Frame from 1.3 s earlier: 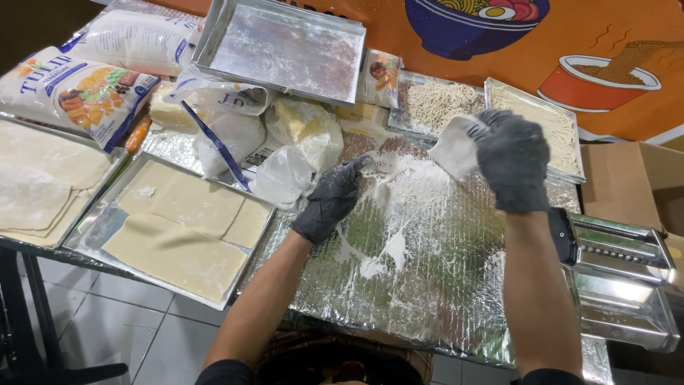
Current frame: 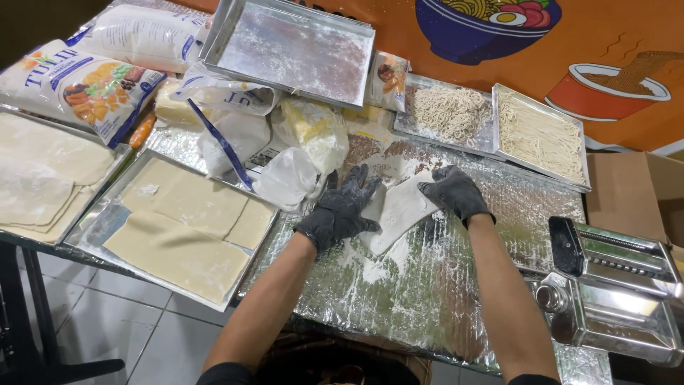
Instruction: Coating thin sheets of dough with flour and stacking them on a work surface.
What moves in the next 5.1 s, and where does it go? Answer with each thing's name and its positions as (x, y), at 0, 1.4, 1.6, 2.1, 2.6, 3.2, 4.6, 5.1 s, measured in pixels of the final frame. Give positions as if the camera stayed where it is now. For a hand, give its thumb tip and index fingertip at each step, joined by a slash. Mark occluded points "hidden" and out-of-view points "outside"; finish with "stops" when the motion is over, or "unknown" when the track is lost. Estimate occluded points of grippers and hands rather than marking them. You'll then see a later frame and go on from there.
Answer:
flour-coated white dough sheet: (403, 210) (449, 164) (449, 159) (459, 155) (464, 145) (471, 139) (452, 162) (456, 151)
left hand: (379, 231)/(381, 178) (397, 185)/(394, 147) (464, 182)/(460, 153) (462, 120)/(470, 120) (474, 119)/(471, 120) (476, 119)/(474, 117) (434, 144)/(432, 155) (446, 125)/(439, 140)
right hand: (416, 190)/(430, 182) (467, 126)/(472, 126) (465, 128)/(466, 124) (461, 184)/(467, 186) (443, 188)/(444, 172) (424, 183)/(419, 168) (458, 142)/(470, 146) (453, 156)/(465, 155)

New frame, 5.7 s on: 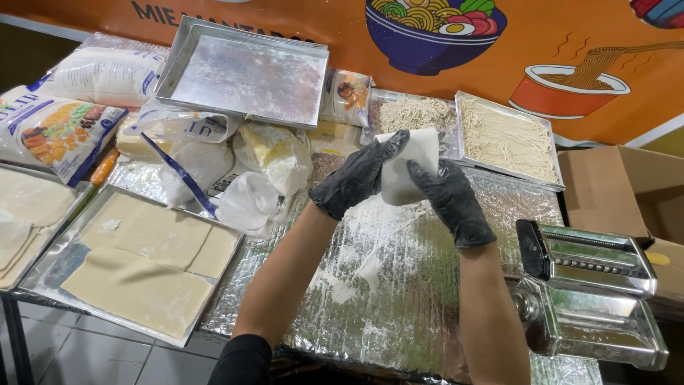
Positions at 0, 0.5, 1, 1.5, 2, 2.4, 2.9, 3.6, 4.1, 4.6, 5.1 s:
flour-coated white dough sheet: (407, 166) (409, 160) (419, 154) (418, 148) (396, 167) (403, 177) (419, 175) (403, 170) (424, 165) (398, 137) (457, 155)
left hand: (399, 140)/(396, 151) (406, 142)/(409, 156) (413, 140)/(415, 147) (415, 129)/(413, 140) (385, 129)/(385, 142) (397, 150)/(401, 156) (413, 165)/(418, 171) (394, 135)/(392, 148) (408, 146)/(409, 147) (387, 96)/(399, 105) (392, 126)/(406, 124)
right hand: (385, 203)/(390, 202) (389, 185)/(388, 192) (384, 187)/(389, 179) (420, 159)/(431, 155) (419, 222)/(430, 217) (387, 204)/(375, 197) (400, 191)/(394, 184) (393, 205)/(392, 198) (403, 187)/(402, 177) (413, 190)/(389, 190) (477, 138)/(472, 144)

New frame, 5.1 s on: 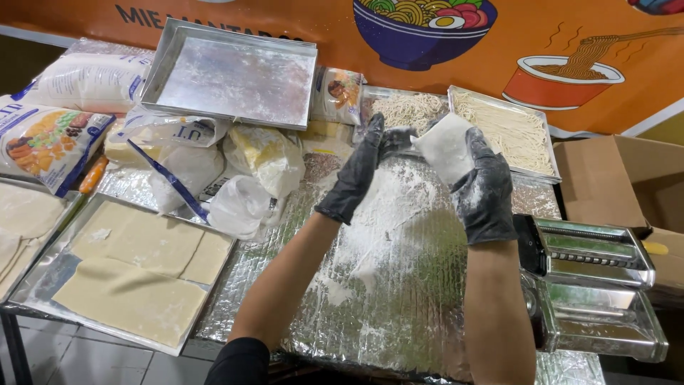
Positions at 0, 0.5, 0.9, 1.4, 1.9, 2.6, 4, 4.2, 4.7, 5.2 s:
flour-coated white dough sheet: (447, 150) (414, 189) (395, 171) (395, 168) (401, 168) (401, 185) (401, 186) (403, 168) (406, 173) (432, 179)
left hand: (382, 122)/(397, 119) (384, 150)/(399, 163) (383, 127)/(382, 141) (403, 140)/(405, 150) (418, 136)/(422, 155) (396, 166)/(409, 177) (399, 150)/(411, 161) (398, 142)/(396, 153) (393, 147)/(390, 142) (406, 166)/(417, 172)
right hand: (466, 132)/(461, 138) (416, 153)/(428, 159) (385, 181)/(395, 190) (407, 181)/(415, 180) (381, 196)/(385, 183) (418, 152)/(423, 151) (412, 158)/(414, 150) (429, 150)/(435, 148) (408, 175)/(412, 193) (467, 129)/(460, 133)

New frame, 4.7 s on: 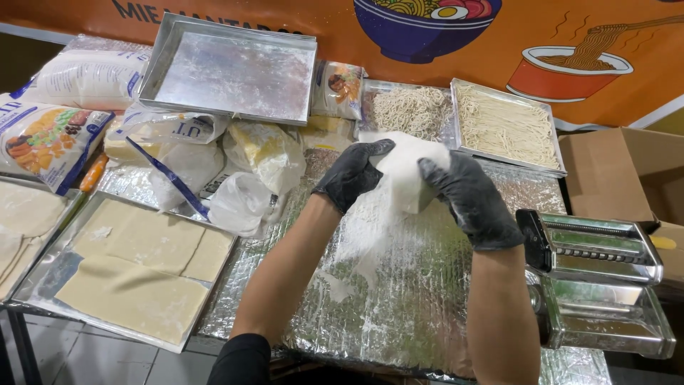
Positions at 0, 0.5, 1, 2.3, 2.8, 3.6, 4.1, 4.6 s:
flour-coated white dough sheet: (407, 169) (434, 174) (404, 169) (404, 154) (403, 171) (407, 139) (395, 148) (401, 193)
left hand: (394, 142)/(391, 137) (407, 161)/(418, 167) (393, 161)/(394, 166) (390, 119)/(388, 116) (391, 138)/(390, 152) (395, 117)/(414, 127) (390, 113)/(397, 119) (412, 163)/(412, 162)
right hand: (408, 171)/(413, 189) (469, 123)/(462, 127) (414, 175)/(408, 188) (398, 160)/(411, 151) (412, 156)/(418, 149) (430, 135)/(438, 132) (399, 215)/(405, 221) (398, 179)/(396, 166)

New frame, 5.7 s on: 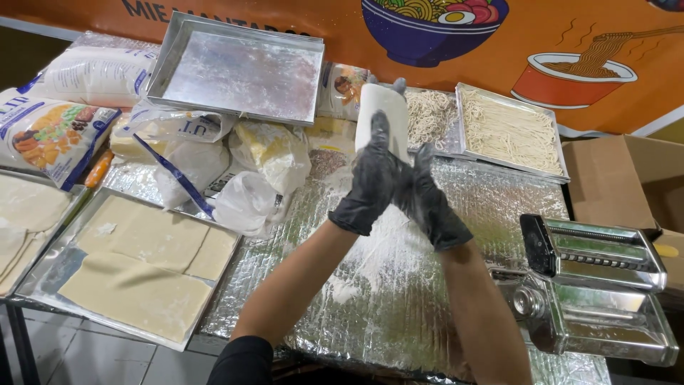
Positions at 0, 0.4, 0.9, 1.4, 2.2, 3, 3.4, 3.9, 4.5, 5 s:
flour-coated white dough sheet: (385, 123) (448, 146) (414, 176) (398, 153) (401, 195) (415, 166) (417, 147) (394, 147) (419, 169) (411, 152)
left hand: (368, 114)/(390, 105) (390, 116)/(420, 116) (391, 147)/(395, 154) (415, 127)/(411, 142) (405, 153)/(412, 161) (404, 161)/(409, 159) (412, 132)/(398, 163) (408, 106)/(421, 122) (418, 135)/(433, 150) (401, 131)/(406, 144)
right hand: (421, 151)/(396, 159) (493, 125)/(489, 136) (409, 157)/(421, 164) (393, 209)/(401, 217) (396, 176)/(394, 172) (401, 185)/(400, 176) (437, 136)/(439, 134) (398, 219)/(401, 217) (387, 193)/(383, 188) (402, 173)/(408, 158)

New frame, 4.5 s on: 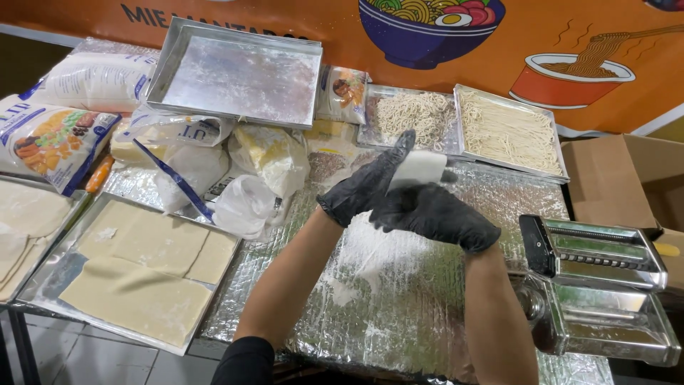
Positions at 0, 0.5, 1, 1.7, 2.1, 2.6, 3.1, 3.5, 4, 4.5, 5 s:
flour-coated white dough sheet: (417, 170) (409, 153) (398, 188) (407, 179) (395, 171) (411, 176) (416, 208) (389, 127) (455, 140) (411, 177) (394, 158)
left hand: (415, 136)/(431, 150) (398, 132)/(404, 145) (392, 143)/(410, 150) (401, 137)/(402, 145) (400, 113)/(401, 128) (437, 128)/(440, 151) (410, 188)/(433, 175) (369, 109)/(382, 90) (384, 115)/(421, 130) (413, 148)/(408, 159) (400, 127)/(400, 142)
right hand: (385, 194)/(381, 190) (399, 174)/(405, 159) (403, 167)/(404, 162) (429, 143)/(427, 140) (401, 198)/(402, 204) (398, 181)/(398, 173) (470, 129)/(475, 119) (368, 190)/(376, 178) (487, 123)/(484, 144) (406, 159)/(413, 163) (383, 222)/(389, 228)

